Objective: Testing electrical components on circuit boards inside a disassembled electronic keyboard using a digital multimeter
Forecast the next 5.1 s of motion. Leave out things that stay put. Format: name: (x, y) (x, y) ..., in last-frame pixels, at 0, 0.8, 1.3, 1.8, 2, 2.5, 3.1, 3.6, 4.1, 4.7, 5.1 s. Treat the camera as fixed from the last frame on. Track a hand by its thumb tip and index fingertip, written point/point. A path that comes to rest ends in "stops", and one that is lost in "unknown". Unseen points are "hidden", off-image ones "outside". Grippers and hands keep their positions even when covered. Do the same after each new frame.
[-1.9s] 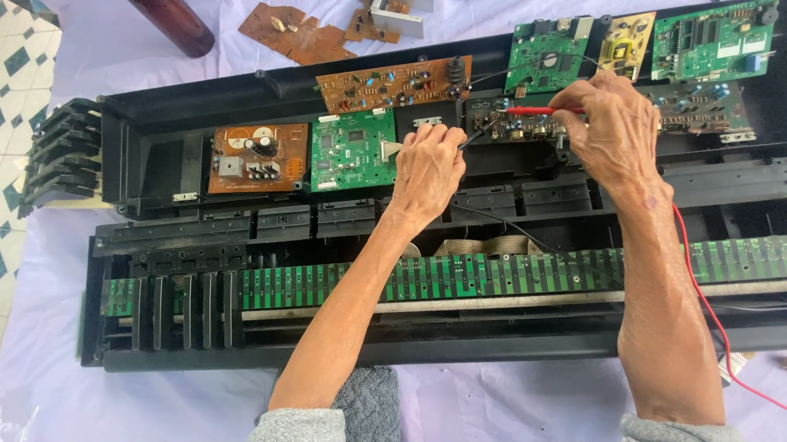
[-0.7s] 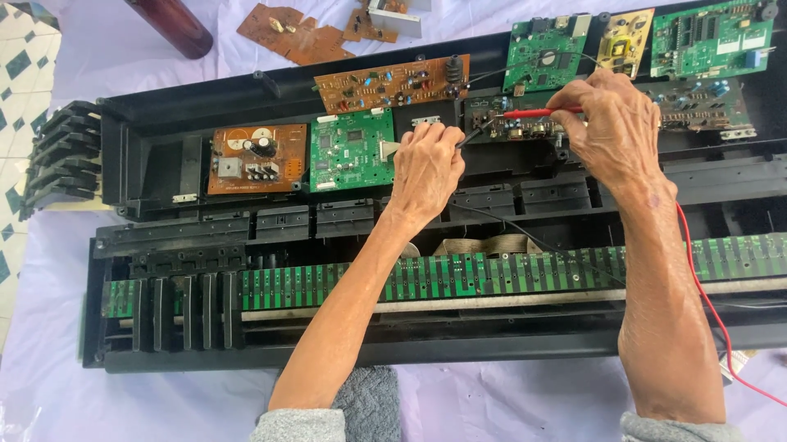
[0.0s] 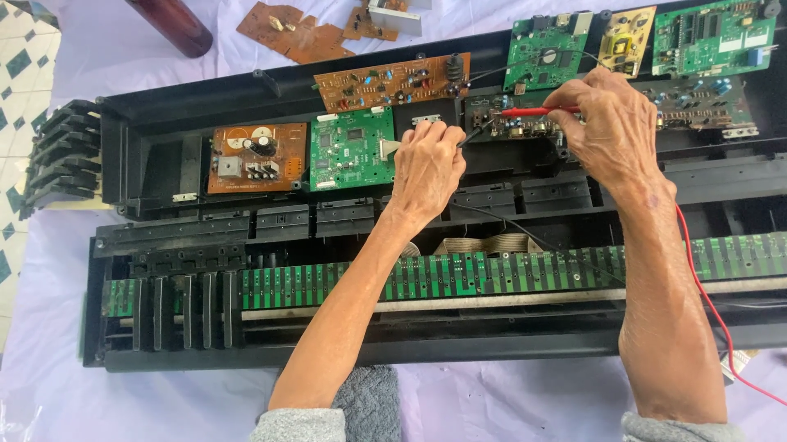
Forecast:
red multimeter probe: (534, 112) (534, 114) (534, 114) (535, 114) (541, 107) (543, 109) (557, 112) (555, 113) stops
right hand: (553, 111)/(553, 108) (552, 113)/(552, 109) (552, 113)/(553, 109) (552, 113)/(554, 109) (561, 106)/(562, 102) (562, 105)/(563, 104) (578, 110)/(579, 102) stops

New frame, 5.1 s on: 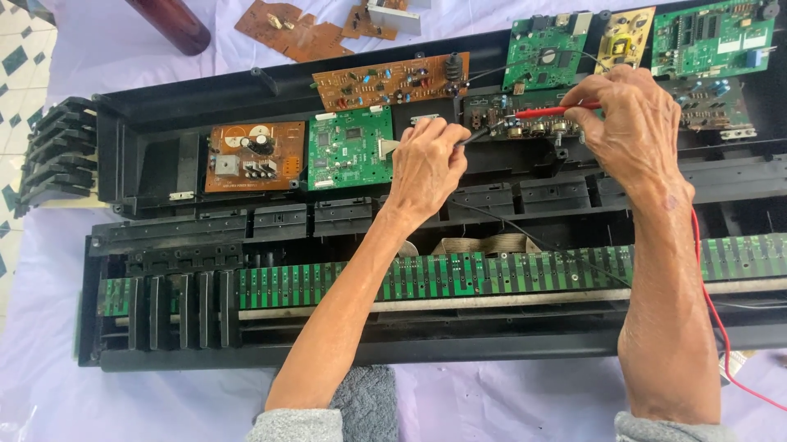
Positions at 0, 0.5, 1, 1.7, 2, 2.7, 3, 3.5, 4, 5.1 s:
red multimeter probe: (548, 112) (528, 94) (498, 95) (495, 91) (497, 92) (495, 95) (495, 96) (476, 96) (470, 96) (468, 98)
black multimeter probe: (476, 135) (432, 99) (439, 109) (441, 110) (442, 110) (441, 111) (441, 111) (430, 109) stops
left hand: (455, 148)/(463, 138) (428, 125)/(429, 109) (433, 129)/(433, 116) (436, 130)/(436, 120) (436, 130)/(435, 120) (436, 131)/(436, 119) (436, 131)/(436, 120) (427, 129)/(426, 117) stops
right hand: (570, 108)/(572, 103) (550, 94)/(549, 92) (512, 102)/(519, 95) (510, 98)/(518, 94) (510, 100)/(518, 93) (509, 103)/(516, 96) (508, 104)/(515, 98) (495, 107)/(501, 100) (487, 108)/(495, 104) (483, 106)/(491, 103)

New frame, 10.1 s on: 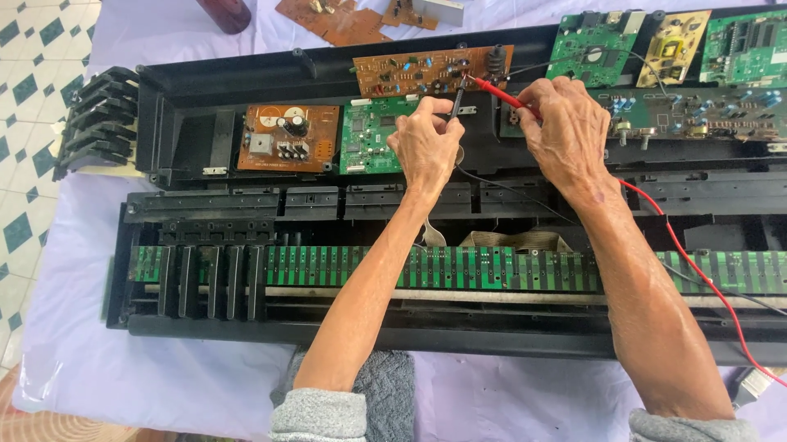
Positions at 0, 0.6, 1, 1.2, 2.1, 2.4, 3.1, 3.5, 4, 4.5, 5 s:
red multimeter probe: (503, 96) (601, 36) (605, 55) (647, 43) (614, 49) (613, 48) (634, 51) (641, 45) (642, 44) (620, 81) (613, 81)
black multimeter probe: (456, 102) (459, 89) (477, 81) (486, 85) (488, 88) stops
left hand: (456, 123)/(455, 112) (456, 116)/(456, 94) (462, 115)/(465, 97) (469, 116)/(475, 101) stops
right hand: (523, 110)/(528, 104) (622, 57)/(622, 50) (640, 66)/(641, 60) (677, 59)/(681, 54) (631, 68)/(636, 59) (632, 70)/(637, 61) (654, 73)/(658, 66) (659, 67)/(666, 61) (658, 66)/(665, 59) (650, 89)/(650, 82) (642, 92)/(641, 86)

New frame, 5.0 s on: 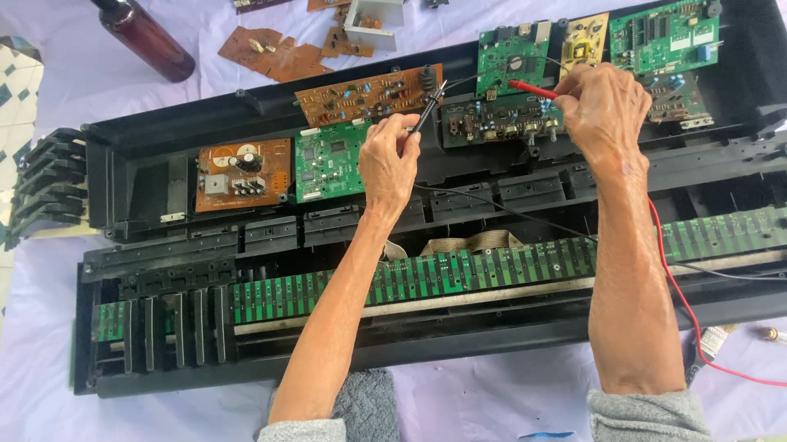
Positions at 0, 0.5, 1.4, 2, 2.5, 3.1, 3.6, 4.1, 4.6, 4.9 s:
red multimeter probe: (537, 91) (532, 98) (531, 99) (531, 101) (520, 107) stops
right hand: (564, 97)/(562, 93) (557, 104)/(554, 97) (557, 105)/(554, 99) (559, 106)/(555, 100) (548, 108)/(544, 104) stops

